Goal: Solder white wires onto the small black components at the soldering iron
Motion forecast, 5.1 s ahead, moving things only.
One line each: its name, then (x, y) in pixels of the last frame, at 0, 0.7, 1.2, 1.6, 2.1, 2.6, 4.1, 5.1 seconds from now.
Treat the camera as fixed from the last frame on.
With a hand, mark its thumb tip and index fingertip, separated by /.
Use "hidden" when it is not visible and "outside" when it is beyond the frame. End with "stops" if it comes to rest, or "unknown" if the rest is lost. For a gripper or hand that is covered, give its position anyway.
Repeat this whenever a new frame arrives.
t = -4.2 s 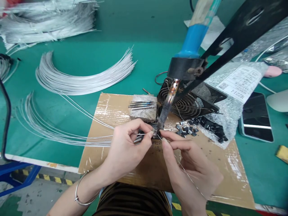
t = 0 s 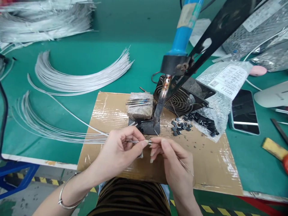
thin silver solder wire: (179, 160) (174, 159) (174, 156) (174, 156) (175, 158) (174, 157) (197, 162) (204, 159)
left hand: (148, 141)/(144, 147) (148, 143)/(144, 150) (149, 146)/(144, 154) (153, 144)/(147, 152) (149, 142)/(146, 149) (148, 142)/(147, 148) (146, 139)/(146, 142) (147, 139)/(146, 145)
right hand: (163, 140)/(152, 141) (152, 146)/(149, 147) (154, 147)/(150, 151) (155, 144)/(150, 148) (157, 142)/(150, 143) (153, 145)/(150, 145) (172, 138)/(172, 137) (173, 139)/(176, 137)

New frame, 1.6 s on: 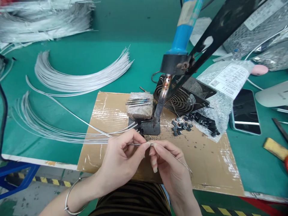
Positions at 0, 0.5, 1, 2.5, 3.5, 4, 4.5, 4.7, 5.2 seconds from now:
thin silver solder wire: (175, 157) (175, 158) (174, 158) (198, 163) (205, 159) (191, 160) (183, 158) (183, 159) (180, 153)
pair of white wires: (82, 121) (82, 122) (82, 121) (81, 119) (83, 118) (85, 116) (87, 115) stops
small black component: hidden hidden hidden hidden (175, 142) (161, 142) (155, 141) (155, 141) (156, 134)
left hand: (153, 144)/(147, 152) (149, 142)/(146, 149) (148, 143)/(147, 148) (146, 140)/(146, 143) (147, 139)/(146, 145) (148, 140)/(148, 144) (152, 142)/(152, 148) (152, 141)/(152, 147) (150, 135)/(150, 140)
right hand: (155, 145)/(150, 148) (157, 143)/(150, 143) (153, 146)/(150, 145) (172, 138)/(172, 137) (173, 140)/(177, 137) (162, 140)/(161, 139) (157, 139)/(156, 139) (158, 138)/(155, 139) (175, 143)/(171, 141)

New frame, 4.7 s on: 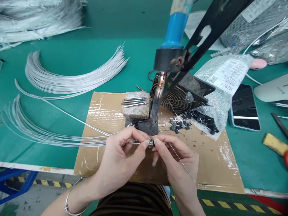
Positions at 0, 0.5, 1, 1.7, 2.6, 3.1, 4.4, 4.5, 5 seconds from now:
thin silver solder wire: (181, 161) (178, 155) (181, 162) (184, 159) (183, 160) (181, 160) (179, 161) stops
small black component: (152, 143) (153, 135) (151, 130) stops
left hand: (149, 144)/(149, 150) (147, 136)/(147, 142) (146, 131)/(146, 135) (146, 127)/(146, 131) (147, 128)/(146, 132) (146, 128)/(146, 133) stops
right hand: (155, 140)/(152, 140) (173, 144)/(168, 142) (163, 144)/(169, 155) (164, 139)/(168, 152) (164, 138)/(168, 151) (162, 139)/(166, 151) (160, 140)/(165, 151) stops

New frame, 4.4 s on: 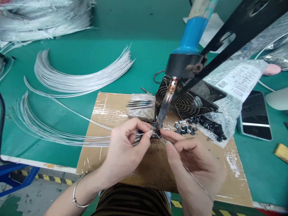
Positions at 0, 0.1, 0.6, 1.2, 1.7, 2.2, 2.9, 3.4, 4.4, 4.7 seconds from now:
thin silver solder wire: (186, 169) (186, 169) (186, 170) (186, 171) (186, 172) (185, 172) (185, 173) (191, 174) (231, 175) (229, 174)
small black component: (157, 133) (157, 132) (157, 133) (157, 134) (156, 134) (156, 134) (156, 135) (151, 134) hidden hidden
left hand: (151, 134)/(151, 138) (151, 133)/(151, 138) (150, 133)/(150, 138) (151, 133)/(152, 138) (151, 134)/(151, 139) (151, 134)/(152, 139) (151, 134)/(152, 140) (143, 137)/(148, 144) (109, 81)/(110, 84) (102, 80)/(103, 81)
right hand: (166, 145)/(171, 157) (165, 145)/(170, 157) (166, 146)/(170, 157) (164, 145)/(167, 156) (164, 144)/(167, 156) (163, 144)/(167, 155) (162, 144)/(165, 154) (170, 145)/(173, 155) (206, 142)/(210, 150) (201, 143)/(208, 149)

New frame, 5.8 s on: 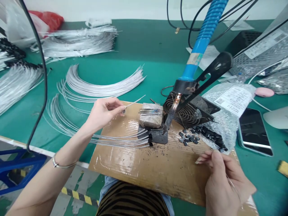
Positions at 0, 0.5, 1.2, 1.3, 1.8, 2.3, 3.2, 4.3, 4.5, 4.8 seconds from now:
thin silver solder wire: (231, 182) (234, 186) (177, 169) (176, 168) (180, 170) (182, 173) (183, 171) (180, 165) stops
pair of white wires: (90, 112) (89, 110) (100, 126) (100, 126) (101, 127) (101, 123) (103, 122) stops
single white wire: (92, 106) (99, 110) stops
left hand: (127, 109)/(125, 112) (120, 99)/(120, 103) (137, 146)/(130, 152) (135, 145)/(130, 153) (133, 147)/(127, 151) (154, 154)/(150, 162) (152, 155)/(151, 163) (154, 151)/(150, 157) (156, 152)/(151, 158) (156, 153)/(151, 159)
right hand: (214, 150)/(208, 158) (221, 154)/(208, 156) (154, 157)/(153, 163) (152, 155)/(153, 162) (155, 155)/(157, 166) (157, 156)/(158, 167) (157, 158)/(156, 165) (159, 153)/(153, 151) (159, 153)/(156, 152) (161, 154)/(157, 156)

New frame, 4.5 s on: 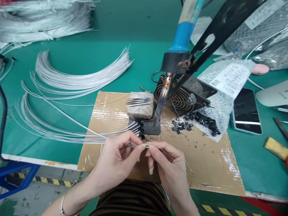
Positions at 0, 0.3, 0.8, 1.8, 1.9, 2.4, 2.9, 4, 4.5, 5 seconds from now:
thin silver solder wire: (172, 158) (172, 158) (173, 157) (172, 159) (173, 159) (173, 159) (172, 159) (174, 160) (177, 156) (176, 157)
left hand: (146, 147)/(141, 154) (147, 149)/(142, 155) (146, 149)/(143, 157) (147, 148)/(143, 154) (147, 148)/(144, 154) (146, 146)/(146, 153) (145, 143)/(146, 148) (145, 145)/(145, 152) (146, 147)/(146, 155) (146, 146)/(147, 154)
right hand: (149, 148)/(146, 147) (151, 149)/(148, 152) (151, 150)/(148, 155) (153, 147)/(149, 149) (154, 146)/(150, 150) (155, 145)/(150, 151) (153, 145)/(148, 145) (153, 146)/(150, 149) (154, 149)/(151, 155) (154, 146)/(152, 151)

